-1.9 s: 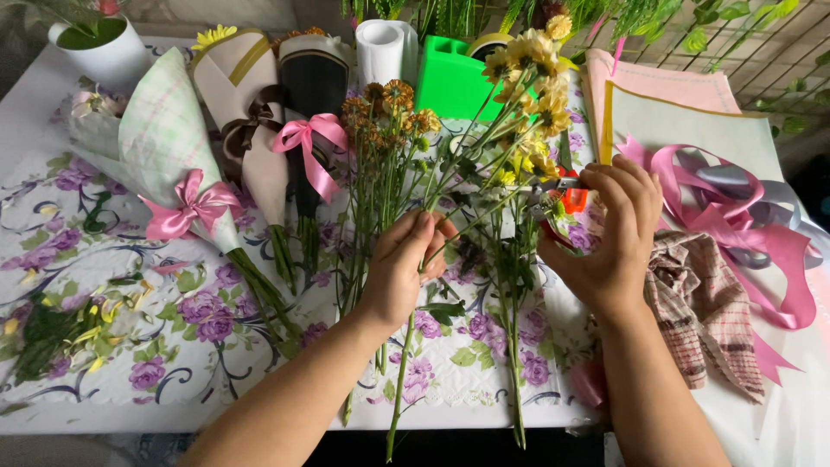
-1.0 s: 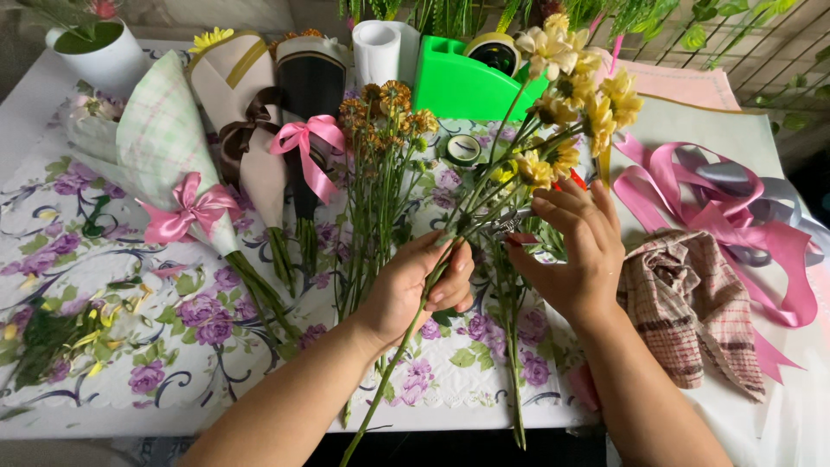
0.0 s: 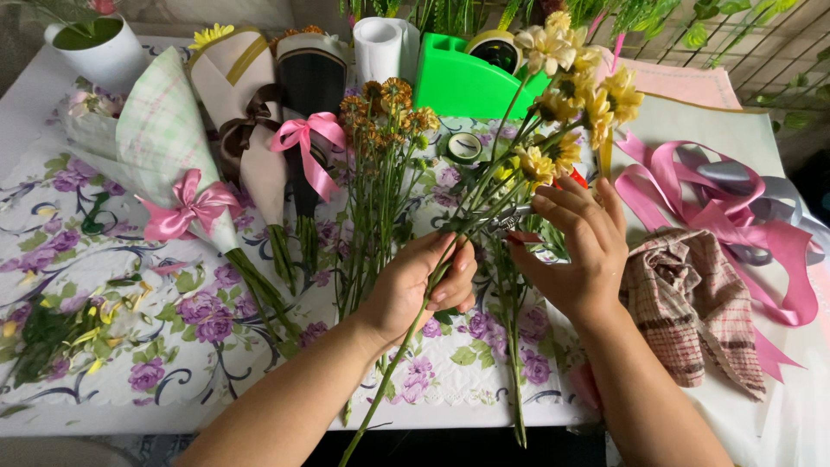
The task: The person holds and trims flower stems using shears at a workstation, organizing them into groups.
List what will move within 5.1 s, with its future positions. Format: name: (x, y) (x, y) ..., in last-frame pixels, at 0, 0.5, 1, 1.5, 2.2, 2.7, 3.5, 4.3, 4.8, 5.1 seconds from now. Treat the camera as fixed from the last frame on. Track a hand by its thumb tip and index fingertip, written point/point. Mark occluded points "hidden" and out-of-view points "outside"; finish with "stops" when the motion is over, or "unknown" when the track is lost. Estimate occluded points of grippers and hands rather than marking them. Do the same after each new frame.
red-handled pruning shears: (524, 221) (519, 218) (611, 176) (580, 252) (478, 276) (519, 251) (537, 243) (542, 245) (568, 225) (561, 198)
cream-peach chrysanthemum stem: (460, 223) (454, 219) (442, 203) (445, 212) (467, 227) (458, 222) (474, 226) (472, 225) (464, 228) (463, 225)
left hand: (453, 236)/(463, 270) (450, 232)/(461, 264) (435, 226)/(448, 251) (444, 235)/(454, 257) (453, 265)/(456, 276) (455, 242)/(470, 248) (466, 253)/(484, 228) (464, 249)/(483, 216) (469, 262)/(474, 229) (457, 248)/(474, 234)
right hand: (515, 230)/(535, 205) (521, 227)/(531, 208) (574, 208)/(653, 159) (547, 272)/(629, 205) (487, 318)/(491, 230) (508, 296)/(547, 210) (517, 289)/(559, 194) (543, 307)/(530, 208) (548, 279)/(576, 170) (550, 233)/(602, 174)

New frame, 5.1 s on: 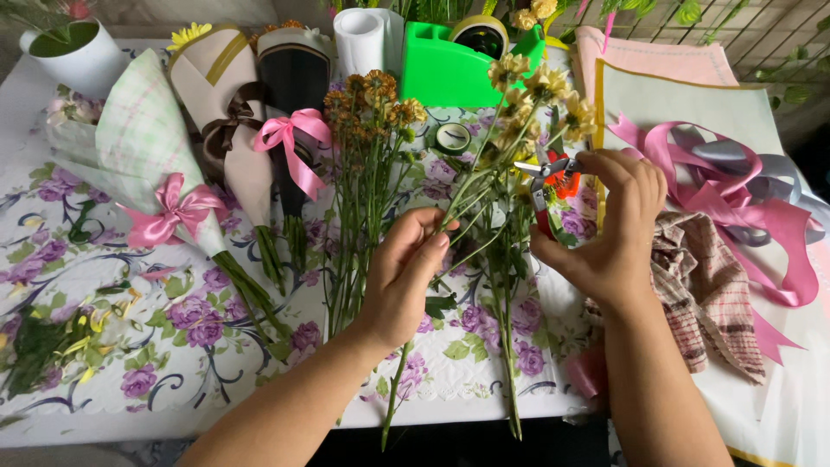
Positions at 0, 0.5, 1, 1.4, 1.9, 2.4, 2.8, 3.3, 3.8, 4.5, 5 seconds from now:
red-handled pruning shears: (547, 185) (529, 190) (515, 204) (518, 206) (568, 174) (644, 147) (556, 184) (523, 203) (512, 213) (511, 223) (508, 228)
cream-peach chrysanthemum stem: (447, 218) (447, 217) (453, 223) (453, 224) (440, 214) (438, 215) (443, 232) (448, 241) (473, 259) (471, 263) (462, 264)
left hand: (441, 241)/(459, 226) (441, 241)/(458, 227) (444, 248)/(460, 230) (443, 249)/(460, 231) (431, 234)/(447, 220) (422, 229)/(448, 220) (412, 239)/(454, 244) (444, 244)/(461, 265) (458, 267)/(477, 304) (455, 276)/(466, 319) (455, 279)/(464, 321)
right hand: (538, 222)/(586, 159) (529, 224)/(562, 163) (516, 249)/(541, 181) (519, 248)/(536, 190) (547, 216)/(590, 160) (596, 196)/(682, 137) (537, 226)/(593, 158) (521, 229)/(549, 177) (509, 230)/(542, 184) (496, 255)/(529, 195) (497, 261)/(530, 198)

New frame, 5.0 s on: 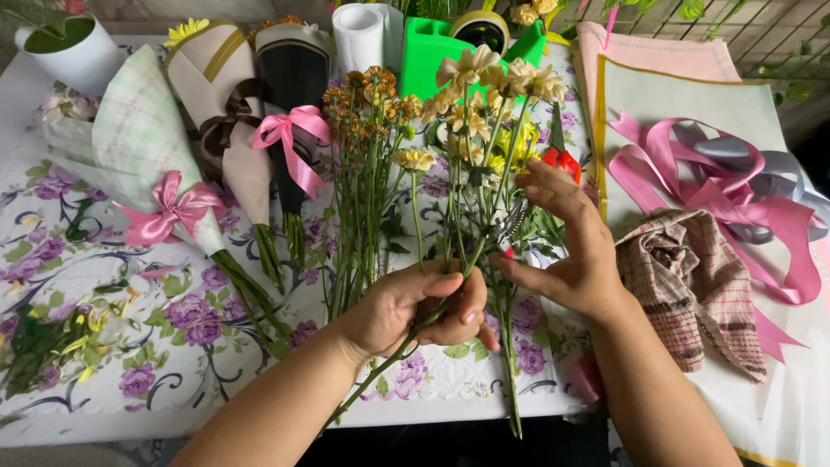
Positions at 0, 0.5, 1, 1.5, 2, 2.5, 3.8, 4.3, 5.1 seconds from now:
red-handled pruning shears: (508, 226) (507, 223) (532, 180) (546, 166) (572, 159) (590, 164) (585, 192) (553, 200) (554, 181)
cream-peach chrysanthemum stem: (463, 265) (462, 262) (433, 246) (353, 219) (350, 210) (357, 205) stops
white chrysanthemum stem: (498, 288) (498, 288) (498, 288) (498, 288) (498, 288) (498, 288) (458, 234) (454, 220) (387, 172)
left hand: (455, 278)/(464, 321) (460, 267)/(474, 310) (441, 236)/(471, 244) (370, 213)/(352, 176) (352, 187)/(330, 180) (433, 227)/(428, 184) (456, 246)/(481, 235) (447, 236)/(475, 216) (393, 194)/(406, 177)
right hand: (498, 259)/(531, 196) (503, 238)/(524, 195) (527, 221)/(559, 161) (535, 216)/(578, 150) (551, 205)/(611, 143) (570, 194)/(591, 158) (627, 233)/(557, 178) (531, 251)/(580, 156) (526, 226)/(590, 146)

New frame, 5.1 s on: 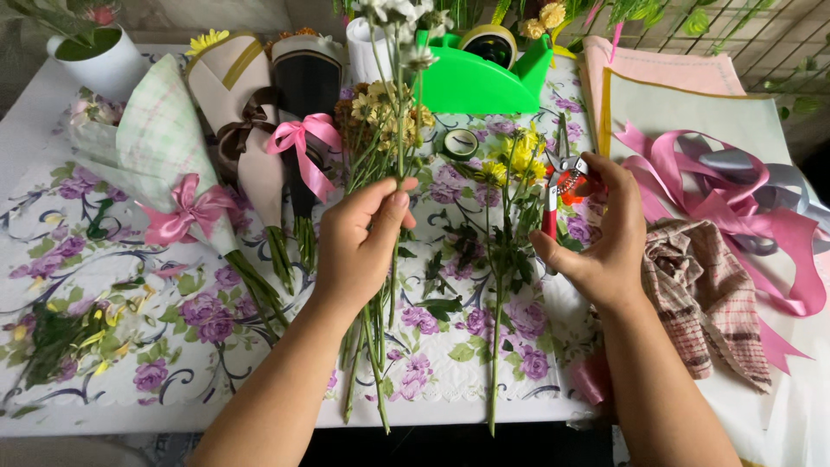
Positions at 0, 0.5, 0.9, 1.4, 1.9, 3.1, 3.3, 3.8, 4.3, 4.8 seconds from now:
red-handled pruning shears: (559, 188) (549, 196) (551, 192) (550, 190) (614, 157) (496, 228) (502, 225) (490, 238) (529, 221) (544, 201)
white chrysanthemum stem: (399, 175) (433, 200) (439, 211) (444, 204) (358, 188) (367, 206) (367, 207) (381, 187) stops
yellow chrysanthemum stem: (502, 254) (502, 254) (502, 254) (502, 254) (502, 254) (496, 259) (490, 264) (481, 252) (491, 233) (488, 219)
left hand: (403, 197)/(416, 182) (428, 217)/(452, 212) (428, 244)/(465, 240) (428, 250)/(463, 250) (353, 184)/(349, 206) (372, 196)/(360, 172) (373, 199)/(363, 168) (481, 284)/(469, 280) (484, 272)/(496, 265) (472, 262)/(487, 249)
right hand: (531, 231)/(594, 155) (521, 240)/(587, 162) (525, 237)/(591, 161) (522, 236)/(590, 162) (576, 199)/(647, 149) (497, 273)/(509, 203) (502, 279)/(510, 198) (488, 290)/(510, 189) (502, 280)/(565, 166) (525, 251)/(576, 158)

